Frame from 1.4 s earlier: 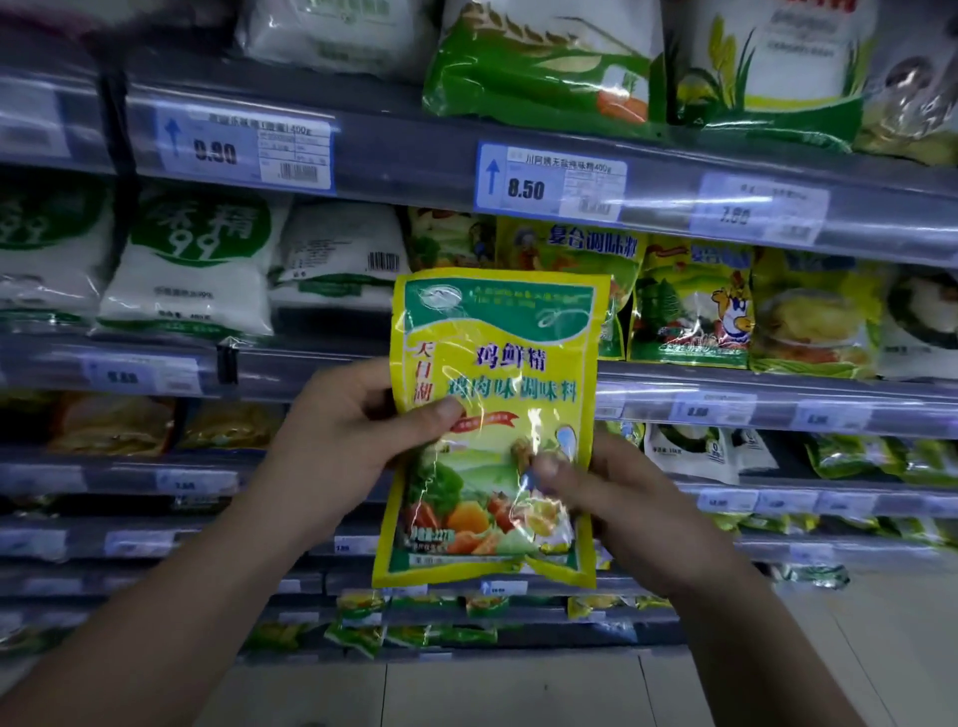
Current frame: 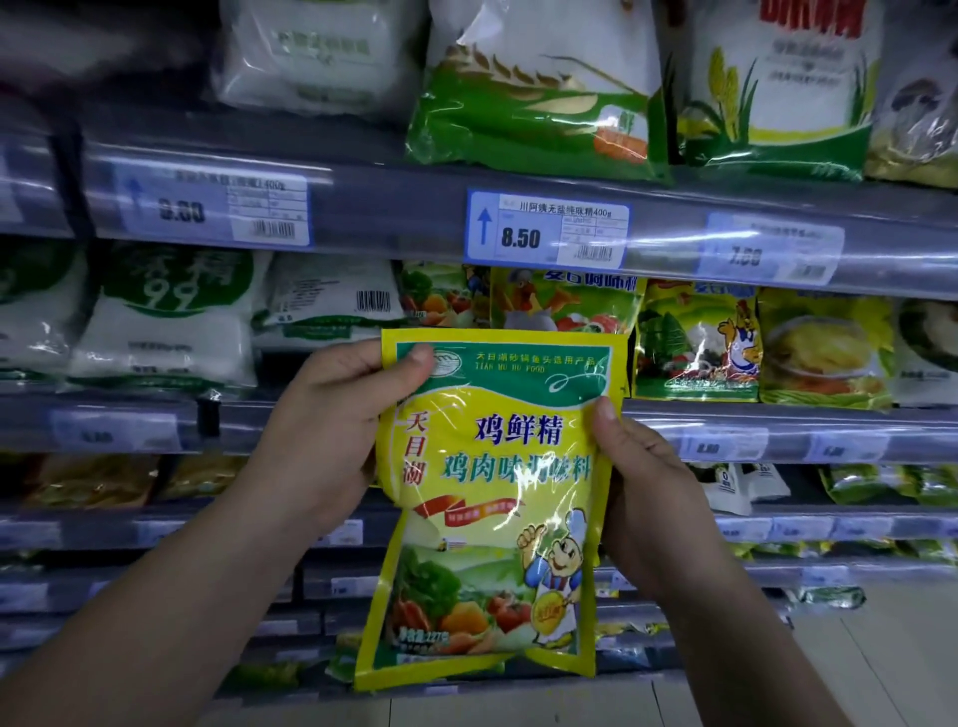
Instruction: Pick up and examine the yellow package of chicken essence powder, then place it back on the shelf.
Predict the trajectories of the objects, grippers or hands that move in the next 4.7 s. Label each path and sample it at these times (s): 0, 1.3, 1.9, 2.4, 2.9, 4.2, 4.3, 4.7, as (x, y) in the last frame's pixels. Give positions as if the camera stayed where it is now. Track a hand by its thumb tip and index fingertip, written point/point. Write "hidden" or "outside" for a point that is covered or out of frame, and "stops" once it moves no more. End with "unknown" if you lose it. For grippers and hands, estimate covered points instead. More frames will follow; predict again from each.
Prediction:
flat yellow chicken essence packet with cartoon chef and vegetables: (491, 507) (397, 332) (365, 316) stops
yellow spouted seasoning pouch with red logo and rooster chef: (566, 300) (566, 300) (566, 300) (569, 328) (591, 332) (691, 454) (703, 462) (704, 462)
left hand: (430, 360)/(461, 359) (383, 321)/(365, 309) (355, 358)/(278, 264) (532, 357)/(481, 287) (563, 348)/(555, 331) (620, 402)/(610, 390) (616, 404)/(623, 394) (634, 393)/(628, 390)
right hand: (596, 414)/(552, 428) (429, 360)/(464, 316) (400, 351)/(427, 308) (595, 358)/(611, 321) (614, 341)/(634, 306) (703, 425)/(663, 416) (710, 426)/(674, 413) (726, 406)/(681, 413)

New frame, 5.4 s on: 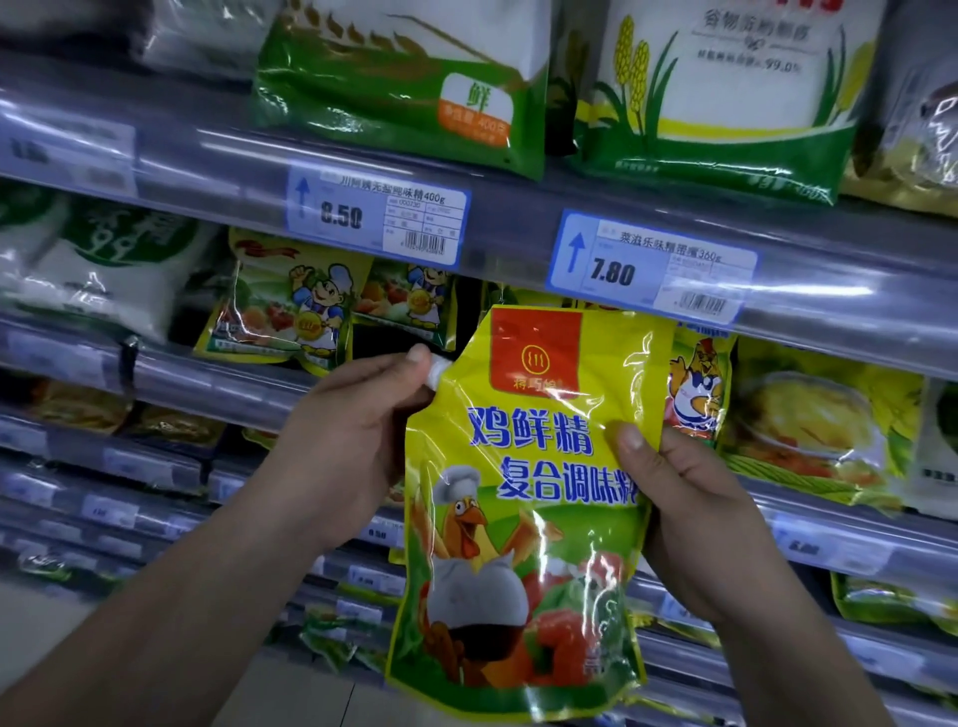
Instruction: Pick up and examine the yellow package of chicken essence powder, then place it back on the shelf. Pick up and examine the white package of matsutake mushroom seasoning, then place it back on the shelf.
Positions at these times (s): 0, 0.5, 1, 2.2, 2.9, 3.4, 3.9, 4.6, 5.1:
yellow spouted seasoning pouch with red logo and rooster chef: (527, 510) (514, 448) (495, 424) (419, 330) stops
yellow spouted seasoning pouch with green top and cartoon hen: (696, 382) (696, 382) (696, 382) (624, 375) (668, 430) (732, 527) (750, 567) (739, 618) (682, 538)
left hand: (426, 355)/(464, 380) (360, 284)/(386, 300) (435, 437)/(455, 433) (633, 405)/(578, 328) (722, 496)/(683, 445) (767, 566)/(748, 528) (809, 556)/(788, 529) (751, 493)/(785, 512) (701, 446)/(725, 381)
right hand: (627, 443)/(570, 436) (553, 494)/(541, 450) (524, 453)/(520, 414) (699, 437)/(710, 386) (817, 443)/(759, 427) (904, 565)/(864, 548) (932, 550)/(853, 541) (938, 523)/(895, 521) (773, 564)/(730, 499)

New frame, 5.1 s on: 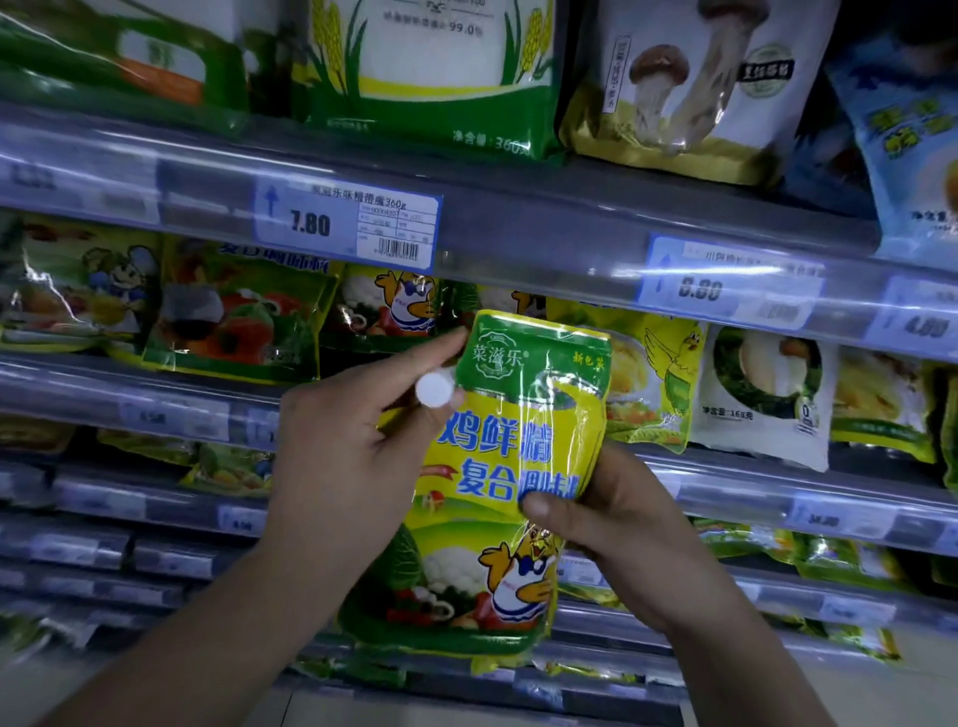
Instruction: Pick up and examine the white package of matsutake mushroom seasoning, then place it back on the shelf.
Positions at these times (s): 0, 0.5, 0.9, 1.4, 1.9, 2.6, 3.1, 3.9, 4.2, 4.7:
yellow spouted seasoning pouch with green top and cartoon hen: (482, 487) (469, 421) (415, 342) (420, 343) (391, 336) stops
yellow spouted seasoning pouch with soup bowl and red stripe: (644, 372) (644, 372) (644, 372) (592, 367) (622, 371) (743, 499) (752, 562) (822, 562) (880, 577) (933, 613)
left hand: (447, 390)/(454, 325) (421, 360)/(419, 341) (411, 371)/(351, 301) (419, 380)/(363, 284) (618, 387)/(552, 324) (717, 522)/(698, 491) (692, 567)/(684, 540) (810, 444)/(761, 446) (835, 470)/(851, 474) (897, 465)/(907, 465)
right hand: (525, 495)/(514, 444) (505, 445)/(511, 409) (435, 354)/(479, 308) (585, 361)/(600, 340) (654, 398)/(670, 368) (787, 528)/(741, 496) (822, 574)/(752, 531) (889, 510)/(821, 506) outside/(852, 520) outside/(897, 528)

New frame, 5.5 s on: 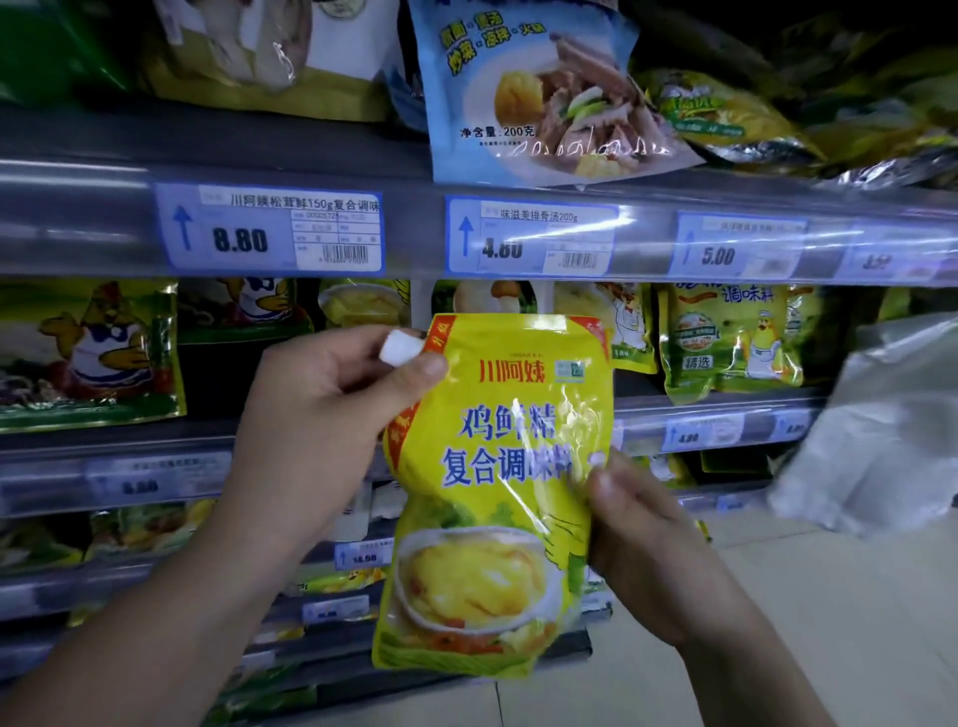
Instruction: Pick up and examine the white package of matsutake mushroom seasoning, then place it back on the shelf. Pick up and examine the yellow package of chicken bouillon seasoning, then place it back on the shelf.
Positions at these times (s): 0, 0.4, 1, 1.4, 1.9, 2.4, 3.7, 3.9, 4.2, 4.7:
yellow spouted seasoning pouch with soup bowl and red stripe: (497, 492) (435, 456) (246, 340) (267, 341) (280, 338) stops
white matsutake mushroom seasoning pouch: (482, 297) (482, 297) (482, 297) (482, 297) (483, 335) (608, 391) (766, 580) (751, 561) (794, 605) (708, 523)
left hand: (441, 362)/(450, 342) (377, 383)/(379, 366) (274, 383)/(171, 290) (269, 379)/(211, 295) (474, 348)/(433, 294) (605, 441)/(571, 366) (630, 472)/(622, 459) (615, 472)/(608, 446) (607, 453)/(632, 444) (537, 379)/(566, 414)
right hand: (569, 486)/(531, 457) (488, 484)/(470, 443) (292, 370)/(344, 286) (344, 370)/(365, 301) (507, 344)/(547, 311) (633, 388)/(609, 362) (773, 470)/(703, 464) (758, 452)/(681, 454) (799, 477)/(699, 478) (680, 505)/(645, 489)

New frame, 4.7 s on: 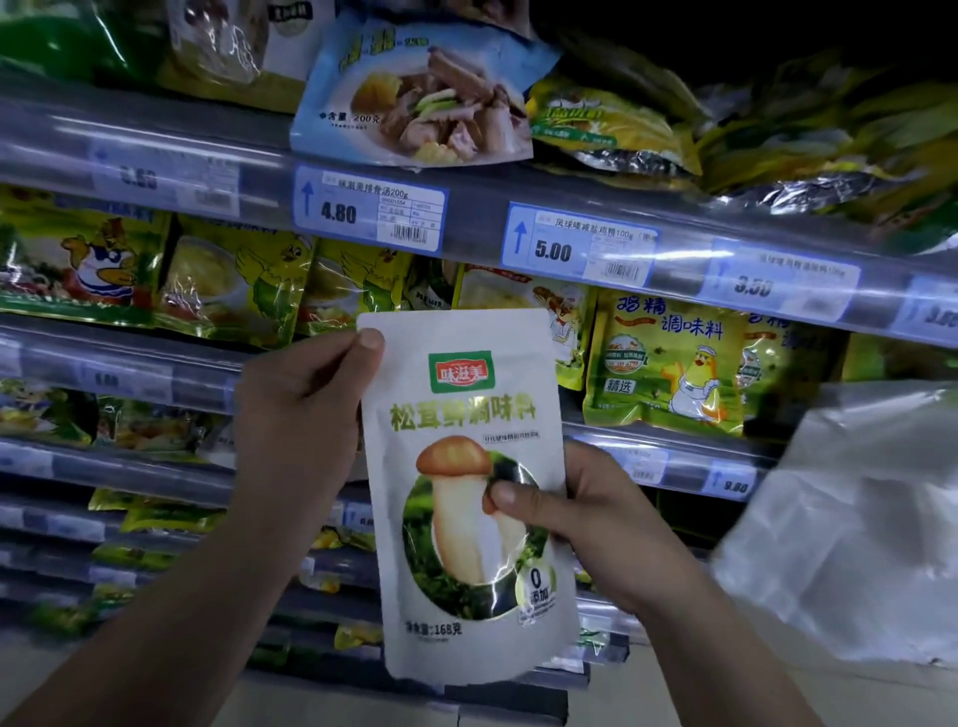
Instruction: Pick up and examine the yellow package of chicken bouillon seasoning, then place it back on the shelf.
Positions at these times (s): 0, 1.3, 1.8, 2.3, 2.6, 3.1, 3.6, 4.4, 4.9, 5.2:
white matsutake mushroom seasoning pouch: (469, 495) (378, 311) (365, 307) stops
yellow-green spouted bouillon pouch with red lettering and chicken chef: (531, 303) (515, 326) (522, 328) (539, 330) (558, 329) (581, 414) (598, 455) (571, 507) (562, 454) (542, 451)
left hand: (369, 336)/(391, 374) (380, 334)/(337, 266) (527, 353)/(489, 293) (579, 342)/(525, 307) (578, 317)/(545, 290) (559, 452)/(544, 399) (551, 438)/(541, 434) (549, 414)/(591, 351) (537, 355)/(485, 414) (496, 349)/(511, 352)
right hand: (503, 497)/(486, 478) (480, 353)/(484, 313) (617, 370)/(613, 336) (623, 399)/(613, 352) (635, 377)/(623, 343) (624, 448)/(613, 403) (654, 449)/(628, 432) (652, 438)/(597, 431) (604, 530)/(580, 475) (605, 510)/(582, 451)

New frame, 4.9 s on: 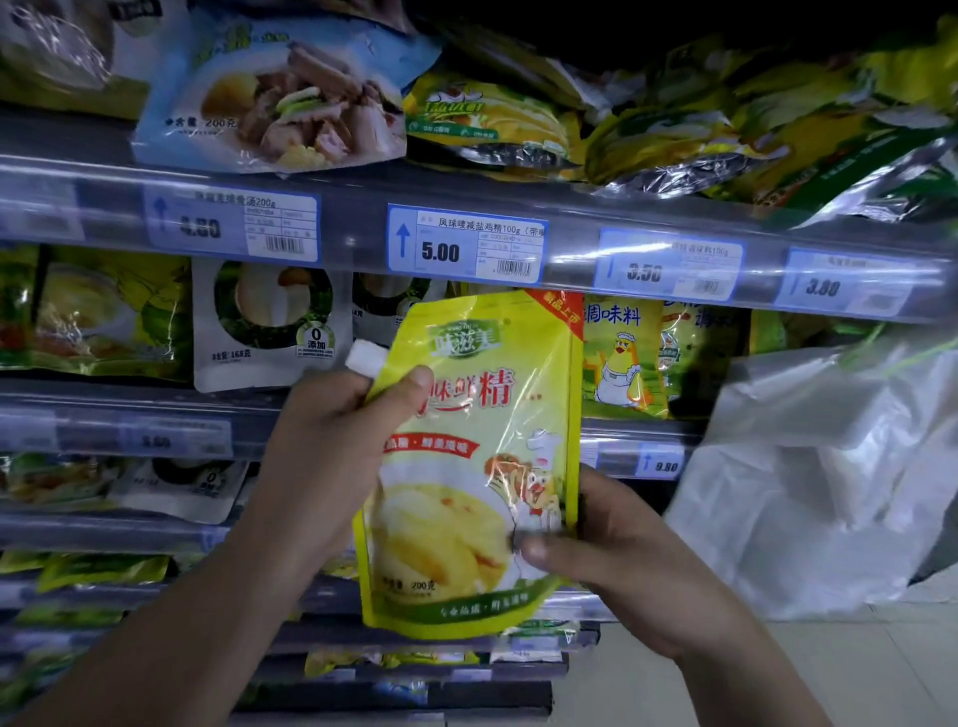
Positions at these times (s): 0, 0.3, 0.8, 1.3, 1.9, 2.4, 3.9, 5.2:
yellow-green spouted bouillon pouch with red lettering and chicken chef: (472, 462) (453, 460) (422, 343) (407, 338) (424, 335) stops
flat yellow-green Totole chicken bouillon packet: (621, 357) (621, 357) (621, 357) (621, 357) (609, 359) (641, 420) (629, 562) (569, 345)
left hand: (436, 362)/(396, 427) (393, 359)/(421, 359) (393, 372)/(345, 306) (381, 392)/(377, 333) (575, 396)/(547, 341) (637, 462)/(613, 426) (543, 406)/(570, 399) (553, 394)/(519, 300)
right hand: (521, 535)/(500, 478) (526, 512)/(503, 453) (443, 357)/(492, 324) (465, 361)/(497, 311) (609, 350)/(637, 352) (687, 432)/(659, 405) (684, 514)/(632, 488) (602, 367)/(628, 341)

